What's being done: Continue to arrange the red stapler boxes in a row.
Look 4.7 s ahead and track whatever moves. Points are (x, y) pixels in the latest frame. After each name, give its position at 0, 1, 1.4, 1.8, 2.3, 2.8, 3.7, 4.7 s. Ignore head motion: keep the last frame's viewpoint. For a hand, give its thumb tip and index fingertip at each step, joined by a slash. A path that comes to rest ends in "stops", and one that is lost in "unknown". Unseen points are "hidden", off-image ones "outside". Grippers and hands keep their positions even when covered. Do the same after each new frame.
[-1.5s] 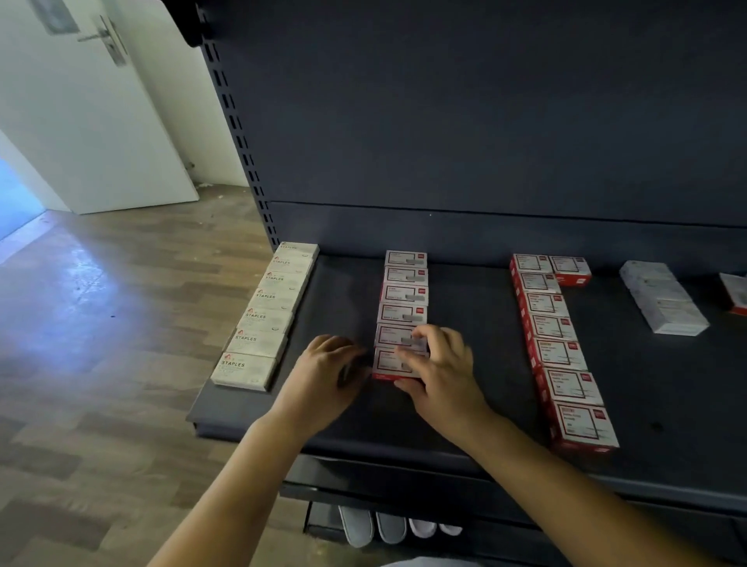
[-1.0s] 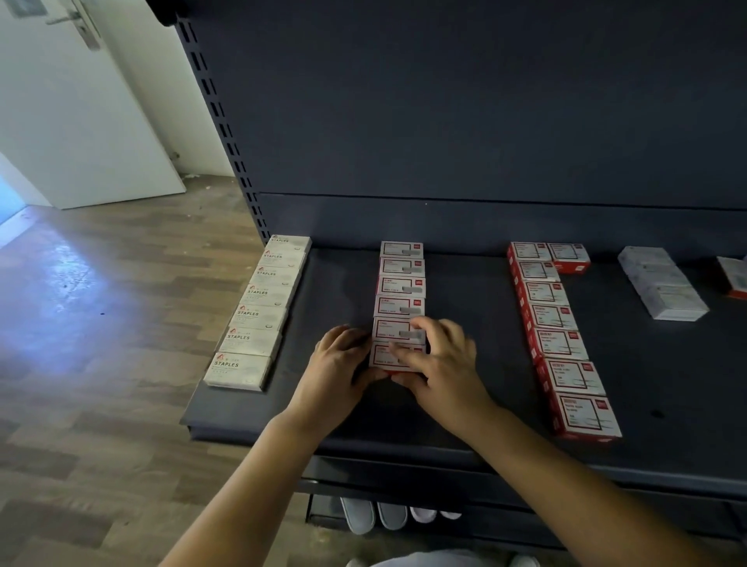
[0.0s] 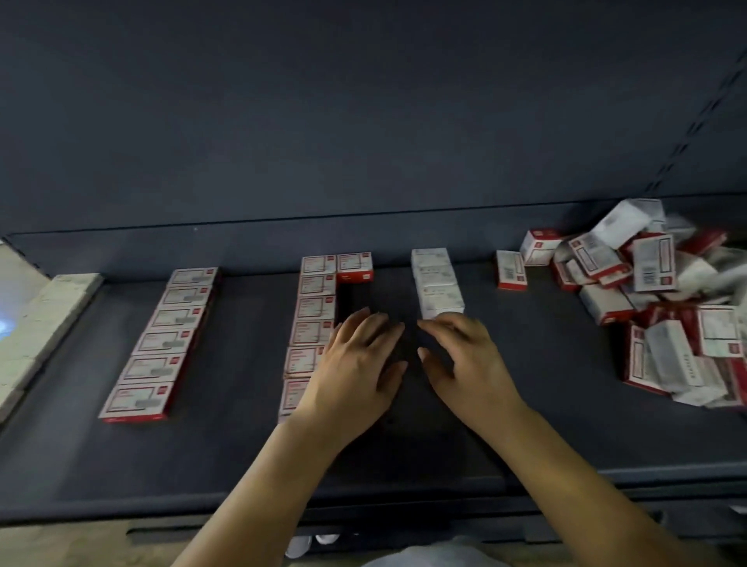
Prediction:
red and white staple box: (510, 269) (507, 275) (485, 309) (447, 307) (433, 307) (391, 346) (213, 365) (138, 432)
left hand: (402, 359)/(395, 328) (471, 302)/(469, 273) (480, 311)/(475, 301) (450, 320)/(448, 309) (415, 322)/(396, 305) (394, 310)/(396, 313) (220, 401)/(228, 339) (133, 454)/(150, 431)
right hand: (422, 350)/(420, 324) (511, 297)/(526, 271) (499, 329)/(507, 284) (457, 330)/(446, 295) (461, 308)/(452, 290) (422, 327)/(412, 311) (224, 366)/(217, 372) (157, 415)/(169, 382)

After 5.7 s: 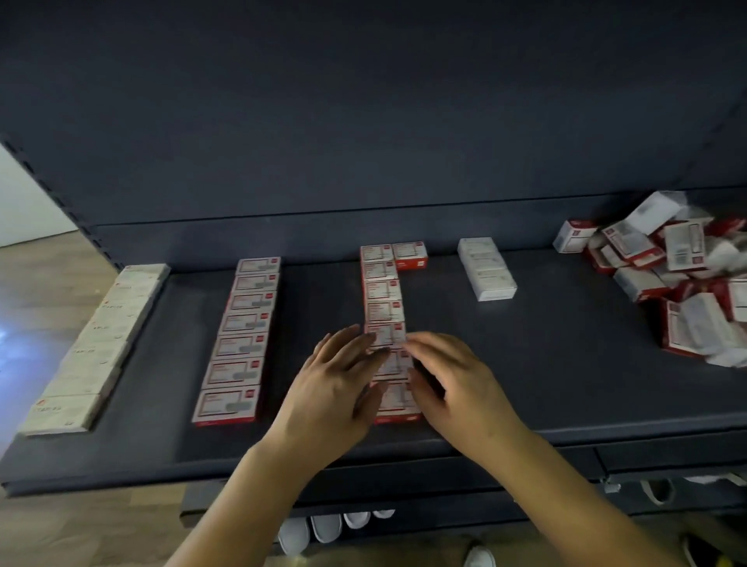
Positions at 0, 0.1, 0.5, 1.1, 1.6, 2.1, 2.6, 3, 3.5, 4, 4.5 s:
thick red and white staple box: (736, 298) (736, 298) (736, 298) (737, 292) outside (671, 286) (560, 292) (500, 288) (422, 272) (421, 270) (433, 270)
left hand: (380, 382)/(383, 352) (422, 373)/(423, 344) (585, 359)/(579, 336) (672, 336)/(662, 327) (672, 328)/(668, 315) (661, 290)/(647, 278) (550, 298)/(525, 256) (468, 306)/(479, 285) (405, 274)/(414, 258) (408, 269)/(408, 256) (572, 318)/(554, 304)
right hand: (409, 373)/(401, 344) (452, 363)/(440, 341) (616, 353)/(598, 333) (720, 294)/outside (736, 290)/outside (642, 306)/(679, 252) (560, 305)/(556, 266) (509, 297)/(499, 268) (475, 290)/(469, 266) (477, 304)/(471, 280) (585, 323)/(577, 296)

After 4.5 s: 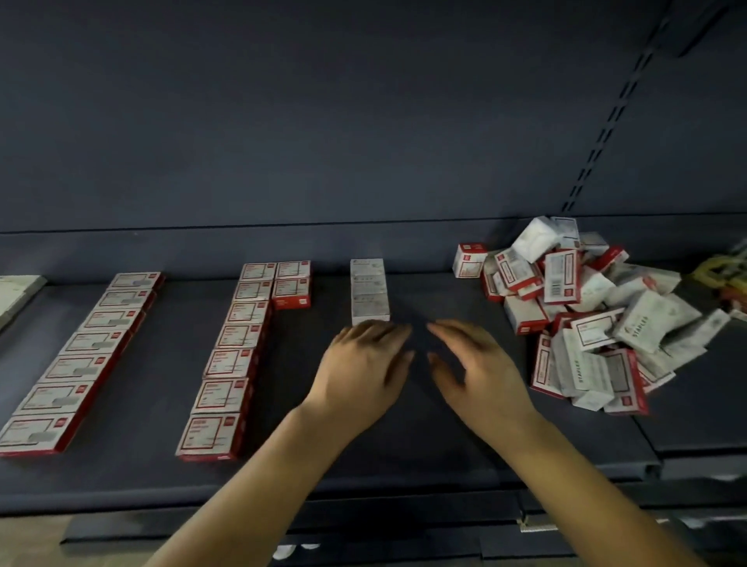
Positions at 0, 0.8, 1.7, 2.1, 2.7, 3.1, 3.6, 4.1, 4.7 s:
red and white staple box: (561, 276) (559, 277) (447, 357) (424, 343) (431, 324) (417, 323) (426, 328) (380, 388) (230, 370)
left hand: (408, 352)/(406, 335) (495, 316)/(487, 303) (425, 339)/(430, 340) (403, 347)/(409, 336) (428, 357)/(424, 343) (430, 355)/(422, 328) (390, 339)/(400, 327) (381, 345)/(393, 336) (207, 370)/(230, 343)
right hand: (431, 358)/(429, 327) (556, 270)/(578, 267) (432, 341)/(418, 318) (449, 338)/(447, 317) (422, 335)/(423, 325) (430, 327)/(420, 326) (457, 324)/(437, 312) (391, 358)/(383, 323) (247, 371)/(247, 328)

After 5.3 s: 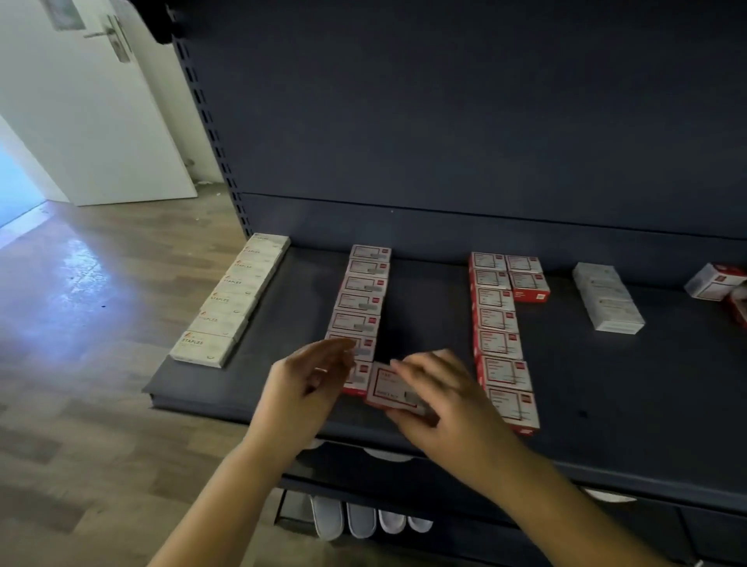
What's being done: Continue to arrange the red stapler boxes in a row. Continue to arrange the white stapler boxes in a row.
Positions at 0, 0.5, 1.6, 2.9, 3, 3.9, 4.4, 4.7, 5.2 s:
red and white staple box: (396, 389) (327, 401) (337, 400) stops
white staples box: hidden hidden hidden outside outside outside (675, 371) (574, 328) (393, 326)
left hand: (353, 364)/(362, 345) (309, 416)/(321, 379) (334, 394)/(336, 359) outside outside outside (702, 336)/(685, 305) (563, 322)/(562, 312) (376, 324)/(370, 290)
right hand: (390, 404)/(394, 357) (323, 416)/(332, 398) (355, 400)/(374, 369) outside outside outside (704, 351)/(706, 324) (601, 331)/(604, 321) (406, 329)/(412, 315)

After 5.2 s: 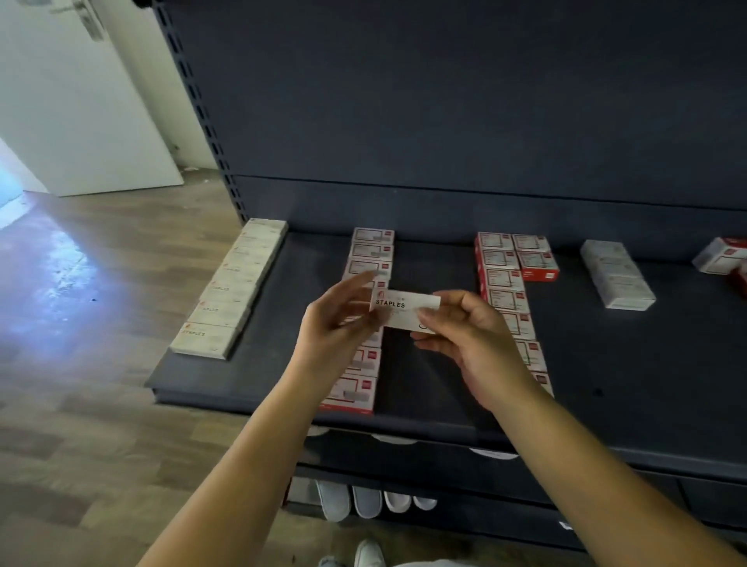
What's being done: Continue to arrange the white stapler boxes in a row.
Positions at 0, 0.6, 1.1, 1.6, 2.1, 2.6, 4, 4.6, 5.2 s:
white staples box: (405, 311) (259, 355) (198, 377) (216, 369) (185, 367) stops
left hand: (388, 309)/(380, 274) (245, 371)/(266, 341) (185, 391)/(206, 378) (193, 384)/(215, 366) (247, 365)/(269, 342) (486, 332)/(476, 313) outside outside outside
right hand: (420, 313)/(426, 299) (260, 351)/(276, 333) (217, 371)/(228, 351) (234, 373)/(245, 357) (287, 351)/(286, 329) (508, 323)/(503, 285) outside outside outside

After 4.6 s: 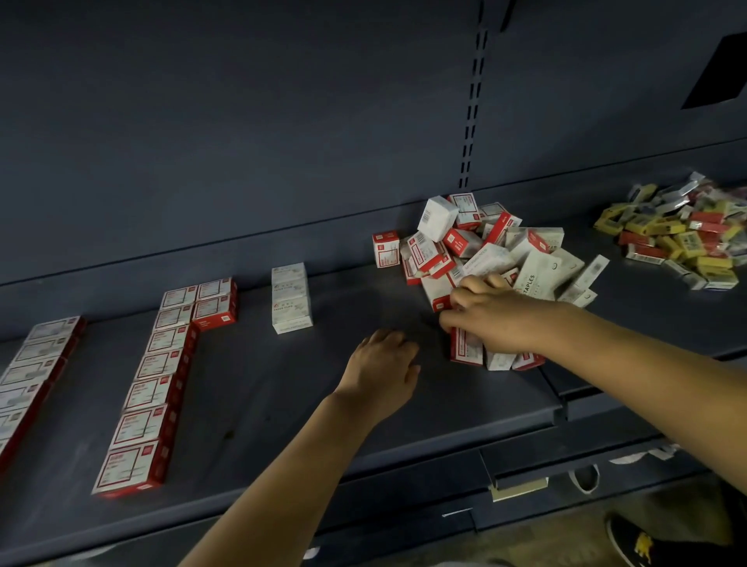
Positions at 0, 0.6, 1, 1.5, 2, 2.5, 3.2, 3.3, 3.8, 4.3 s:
red and white staple box: (467, 344) (419, 316) (377, 320) (387, 333) (361, 346) (221, 396) outside outside (46, 337) (82, 325)
left hand: (419, 353)/(419, 335) (399, 330)/(402, 317) (380, 325)/(374, 320) (371, 343)/(349, 317) (351, 360)/(348, 349) (234, 369)/(239, 336) outside outside (0, 352)/(19, 336) (24, 343)/(45, 334)
right hand: (461, 330)/(436, 319) (416, 309)/(406, 294) (387, 316)/(387, 300) (398, 319)/(389, 306) (372, 329)/(359, 323) (253, 367)/(242, 349) outside/(10, 382) outside (81, 338)/(67, 315) (122, 326)/(122, 308)

